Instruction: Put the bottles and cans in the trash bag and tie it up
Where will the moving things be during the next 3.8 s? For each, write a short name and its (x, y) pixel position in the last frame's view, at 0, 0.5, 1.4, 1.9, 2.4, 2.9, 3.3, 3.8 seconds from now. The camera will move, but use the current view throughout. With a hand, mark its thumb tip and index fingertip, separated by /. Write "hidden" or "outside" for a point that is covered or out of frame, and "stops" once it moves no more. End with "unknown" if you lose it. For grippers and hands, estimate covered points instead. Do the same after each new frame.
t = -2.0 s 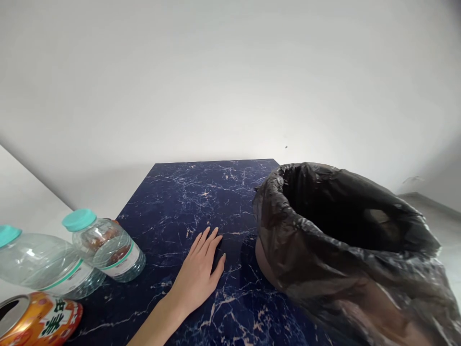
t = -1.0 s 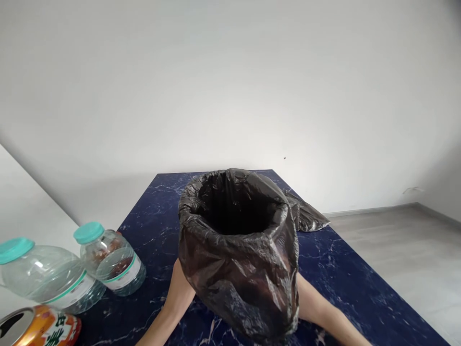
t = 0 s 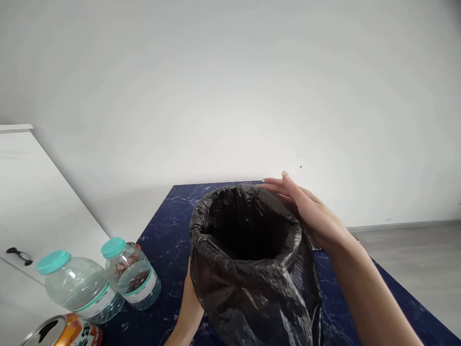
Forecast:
clear water bottle with teal cap: (133, 276) (133, 276) (133, 276) (141, 282) (181, 254) (308, 166) (262, 213) (245, 227)
right hand: (283, 174)/(262, 181) (292, 181)/(265, 184) (277, 188)/(257, 185) (276, 194)/(255, 188) unknown

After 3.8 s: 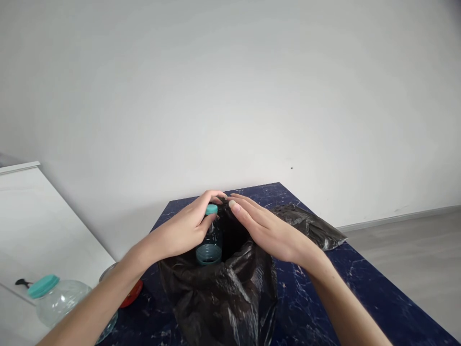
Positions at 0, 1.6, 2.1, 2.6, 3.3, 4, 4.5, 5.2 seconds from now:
clear water bottle with teal cap: (66, 305) (63, 303) (138, 269) (217, 232) (236, 237) stops
orange soda can: (128, 290) (128, 290) (128, 290) (128, 290) (128, 290) (128, 290) (122, 269) (203, 240)
left hand: (220, 212)/(226, 197) (71, 274)/(60, 261) unknown
right hand: (230, 206)/(218, 200) (220, 217)/(226, 203) (222, 210)/(224, 202) (232, 213)/(219, 196) (241, 188)/(231, 184) (236, 195)/(236, 186) (245, 190)/(243, 183) (254, 184)/(253, 177)

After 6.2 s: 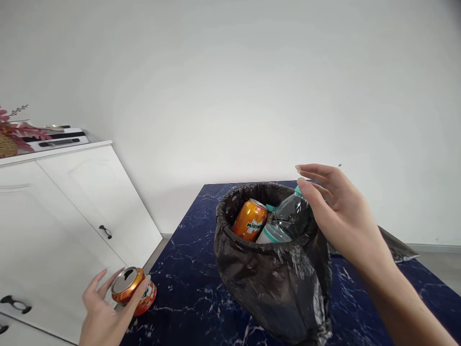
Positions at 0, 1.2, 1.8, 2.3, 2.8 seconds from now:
black trash bag: (274, 263) (274, 263) (274, 263) (262, 250) (261, 242)
orange soda can: (135, 291) (264, 206) (250, 211) stops
left hand: (144, 273)/(107, 270) (281, 210)/(260, 183) (219, 182)/(219, 180) (222, 187)/(235, 199) (221, 190)/(222, 185)
right hand: (300, 181)/(299, 171) (316, 170)/(317, 158) (314, 168)/(311, 171) (291, 191)/(283, 202) (299, 176)/(300, 176)

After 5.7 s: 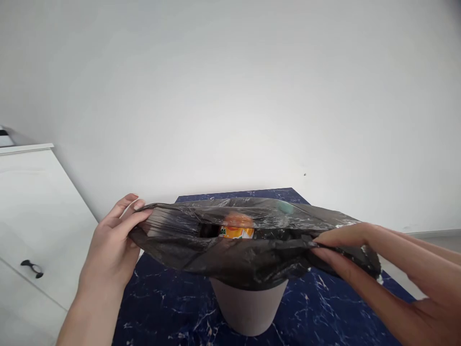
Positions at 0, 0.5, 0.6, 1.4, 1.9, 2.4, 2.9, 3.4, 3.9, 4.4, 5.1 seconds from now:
black trash bag: hidden (253, 238) (255, 238) (253, 232) (256, 225) (258, 228) (257, 233) (247, 242) (225, 256) (213, 262) (213, 264)

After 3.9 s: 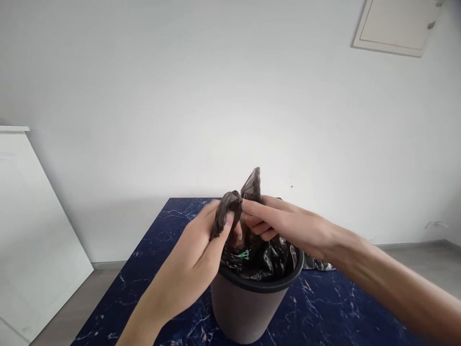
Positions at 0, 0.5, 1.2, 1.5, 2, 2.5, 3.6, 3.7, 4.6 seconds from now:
black trash bag: (254, 250) (244, 254) (242, 258) (257, 229) (255, 247) (246, 253) (258, 266) (255, 266) (252, 247)
left hand: (232, 219)/(242, 232) (216, 228)/(207, 254) (232, 256)/(254, 256) (240, 268)/(282, 283) (265, 266)/(243, 221) (235, 241)/(240, 251) (261, 237)/(265, 237) (255, 233)/(259, 235) (220, 206)/(217, 219)
right hand: (234, 200)/(248, 231) (236, 221)/(236, 236) (250, 247)/(251, 249) (242, 294)/(237, 278) (229, 212)/(228, 244) (269, 261)/(266, 285) (278, 236)/(253, 239) (277, 240)/(240, 237) (299, 273)/(266, 240)

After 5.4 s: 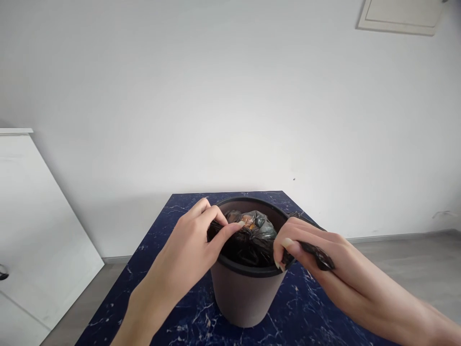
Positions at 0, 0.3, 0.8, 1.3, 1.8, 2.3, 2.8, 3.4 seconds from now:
left hand: (239, 219)/(223, 234) (234, 220)/(219, 233) (237, 209)/(230, 224) (251, 218)/(242, 234) (243, 227)/(243, 227) (227, 216)/(226, 221) (224, 214)/(222, 218) (229, 240)/(212, 188)
right hand: (285, 245)/(283, 271) (292, 245)/(292, 272) (287, 245)/(287, 272) (286, 248)/(286, 274) (284, 248)/(281, 272) (291, 229)/(301, 260) (281, 223)/(288, 239) (253, 230)/(252, 231)

